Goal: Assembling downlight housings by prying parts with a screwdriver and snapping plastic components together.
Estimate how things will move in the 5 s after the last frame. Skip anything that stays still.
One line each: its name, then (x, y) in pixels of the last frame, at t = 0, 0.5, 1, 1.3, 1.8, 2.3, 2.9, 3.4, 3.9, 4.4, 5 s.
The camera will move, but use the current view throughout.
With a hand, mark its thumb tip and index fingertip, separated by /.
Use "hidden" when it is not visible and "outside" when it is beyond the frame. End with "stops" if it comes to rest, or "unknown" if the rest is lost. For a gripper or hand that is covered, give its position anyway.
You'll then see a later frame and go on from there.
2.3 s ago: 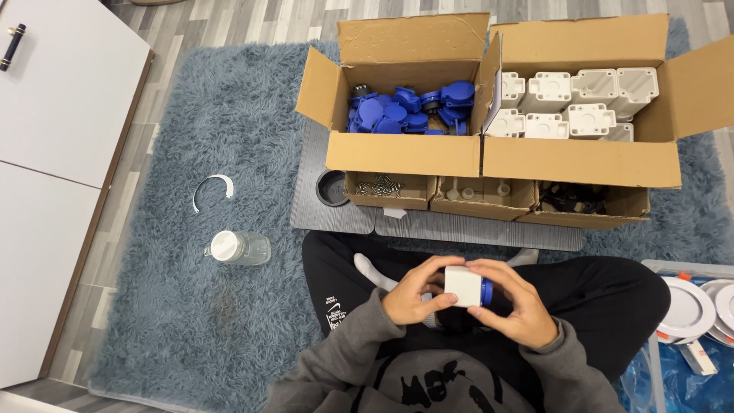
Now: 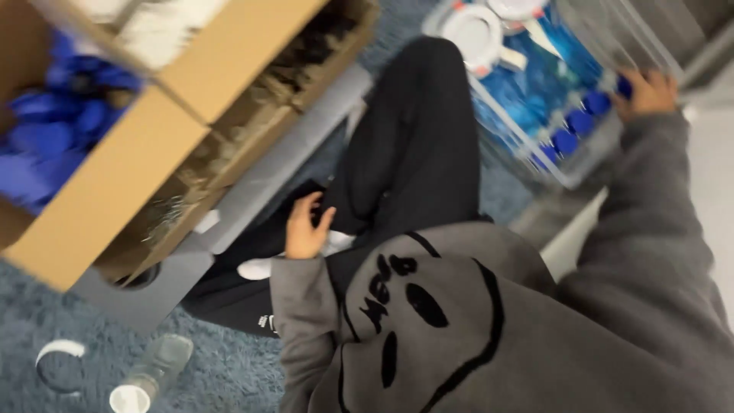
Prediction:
blue flip-lid socket cover: (62, 148) (62, 148) (62, 148) (77, 145) (51, 142) (11, 137) (253, 244) (272, 211) (263, 213) (254, 205) (254, 205)
black rubber gasket: hidden hidden hidden hidden hidden hidden (313, 86) (361, 129) (292, 191) (275, 221) (269, 224)
left hand: (332, 212)/(319, 194) (351, 216)/(340, 199) (139, 231)/(89, 210) (102, 155)/(46, 133) (101, 163)/(59, 128) (61, 169)/outside (276, 261)/(224, 240) (289, 224)/(248, 208) (282, 227)/(241, 217) (267, 237)/(254, 226) (268, 249)/(258, 238)

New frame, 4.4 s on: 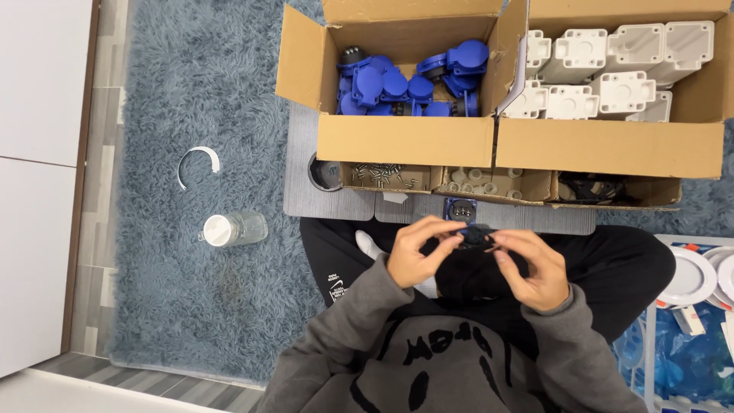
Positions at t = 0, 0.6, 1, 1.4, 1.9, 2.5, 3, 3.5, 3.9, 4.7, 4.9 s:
blue flip-lid socket cover: (461, 211) (461, 211) (461, 211) (462, 207) (462, 211) (464, 215) (465, 214) (461, 208) (462, 214) (434, 246) (430, 243)
black rubber gasket: (476, 236) (478, 236) (469, 227) (464, 212) (462, 208) (465, 218) (465, 220) (461, 212) (461, 218) (438, 248) (432, 247)
white plastic socket housing: (686, 48) (686, 48) (686, 48) (686, 48) (686, 48) (686, 48) (686, 48) hidden hidden hidden (693, 10)
left hand: (459, 239)/(464, 224) (459, 248)/(466, 237) (450, 232)/(458, 234) (446, 213)/(456, 212) (446, 211)/(454, 210) (449, 221)/(454, 220) (457, 231)/(455, 224) (468, 223)/(449, 187) (467, 232)/(447, 193) (436, 271)/(422, 227) (429, 272)/(421, 225)
right hand: (496, 250)/(494, 236) (491, 241)/(491, 242) (484, 234)/(484, 235) (479, 212)/(477, 212) (477, 211)/(476, 208) (481, 220)/(474, 219) (487, 224)/(476, 222) (477, 215)/(472, 216) (486, 214)/(482, 204) (689, 60)/(709, 44) (679, 43)/(695, 27)

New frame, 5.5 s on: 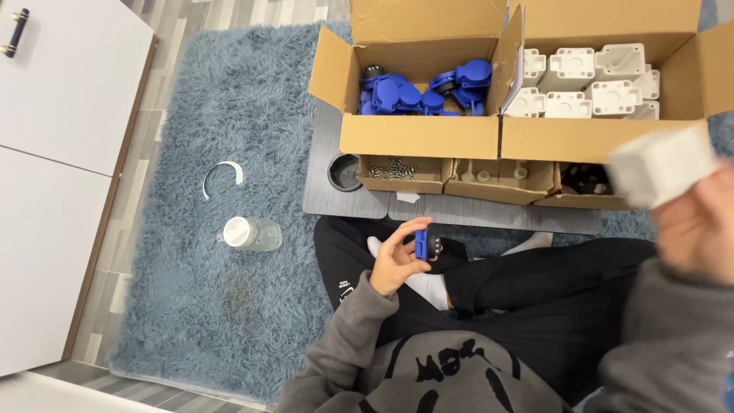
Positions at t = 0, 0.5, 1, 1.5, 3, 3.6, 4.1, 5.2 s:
blue flip-lid socket cover: (425, 245) (449, 257) (471, 269) (468, 267) (441, 257) (435, 255) (438, 258) (461, 289)
white plastic socket housing: (663, 166) (493, 257) (489, 262) (470, 257) (449, 247) (446, 246) (447, 249) (462, 271)
left hand: (431, 266)/(425, 225) (463, 283)/(453, 235) (480, 287)/(475, 249) (477, 292)/(474, 239) (460, 261)/(453, 235) (452, 257)/(447, 231) (457, 262)/(450, 235) (472, 294)/(478, 258)
right hand: (713, 178)/(702, 160) (477, 282)/(499, 233) (469, 279)/(479, 243) (460, 280)/(473, 249) (464, 165)/(475, 185) (471, 249)/(478, 239) (471, 262)/(467, 251) (471, 243)/(464, 272)

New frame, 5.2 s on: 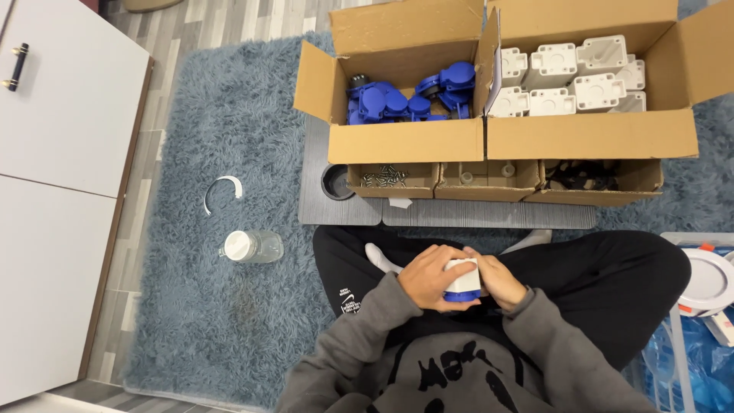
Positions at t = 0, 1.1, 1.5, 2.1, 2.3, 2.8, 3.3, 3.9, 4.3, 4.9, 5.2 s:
blue flip-lid socket cover: (462, 295) (461, 214) (463, 208) stops
white plastic socket housing: (462, 276) (461, 220) (462, 217) (466, 216) (461, 218) (467, 221) stops
orange-handled screwdriver: hidden hidden (532, 271) (469, 185) (451, 176) (524, 191) (549, 224) (550, 228) (541, 229) (544, 154) (521, 146)
small metal screw: hidden hidden hidden hidden hidden (417, 171) (433, 222) (437, 230) (446, 242) (481, 187) (472, 181)
left hand: (473, 300)/(476, 264) (475, 234)/(450, 196) (469, 227)/(450, 195) (467, 226)/(451, 194) (467, 228)/(450, 195) (434, 227)/(424, 198) (429, 229)/(434, 218) (432, 239)/(431, 233) (442, 250)/(444, 246) (481, 228)/(463, 199) (478, 223)/(461, 199)
right hand: (470, 247)/(465, 276) (457, 237)/(462, 229) (559, 280)/(557, 264) (475, 196)/(474, 186) (452, 184)/(452, 173) (554, 199)/(590, 184) (592, 229)/(631, 208) (593, 233)/(624, 208) (566, 242)/(595, 199) (558, 152)/(597, 101) (524, 147)/(553, 100)

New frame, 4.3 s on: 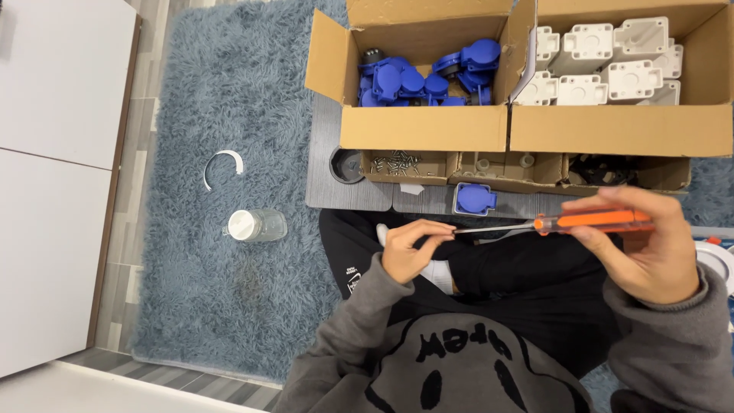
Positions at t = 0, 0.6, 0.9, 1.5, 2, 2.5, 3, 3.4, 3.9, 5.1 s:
orange-handled screwdriver: (553, 224) (567, 150) (541, 138) (520, 145) (513, 150) (512, 152) (509, 155) (510, 152) (518, 158) (513, 154)
small metal screw: (452, 232) (495, 181) (486, 173) hidden hidden hidden hidden hidden hidden hidden
left hand: (446, 238)/(448, 234) (487, 216)/(471, 186) (484, 209)/(468, 185) stops
right hand: (577, 238)/(613, 196) (581, 146)/(637, 97) (543, 138)/(584, 90) (505, 146)/(524, 100) (490, 150)/(496, 108) (497, 155)/(502, 109) (528, 166)/(492, 108) (493, 157)/(495, 110) (543, 176)/(507, 106) (492, 154)/(502, 117)

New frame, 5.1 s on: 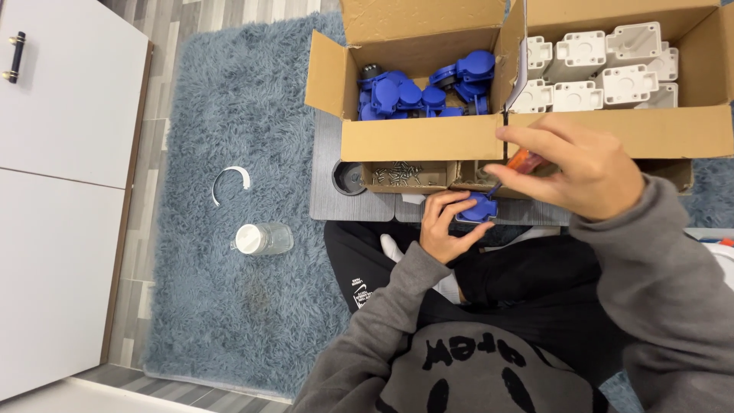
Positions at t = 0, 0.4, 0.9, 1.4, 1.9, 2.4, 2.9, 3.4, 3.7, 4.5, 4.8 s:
right hand: (496, 166)/(503, 130) (494, 173)/(488, 129) (496, 171)/(503, 130) (536, 182)/(500, 120) (484, 160)/(499, 129) (528, 190)/(502, 133) (475, 166)/(499, 120) (506, 179)/(499, 131) (481, 160)/(505, 133) (490, 162)/(507, 136) (491, 176)/(488, 135)

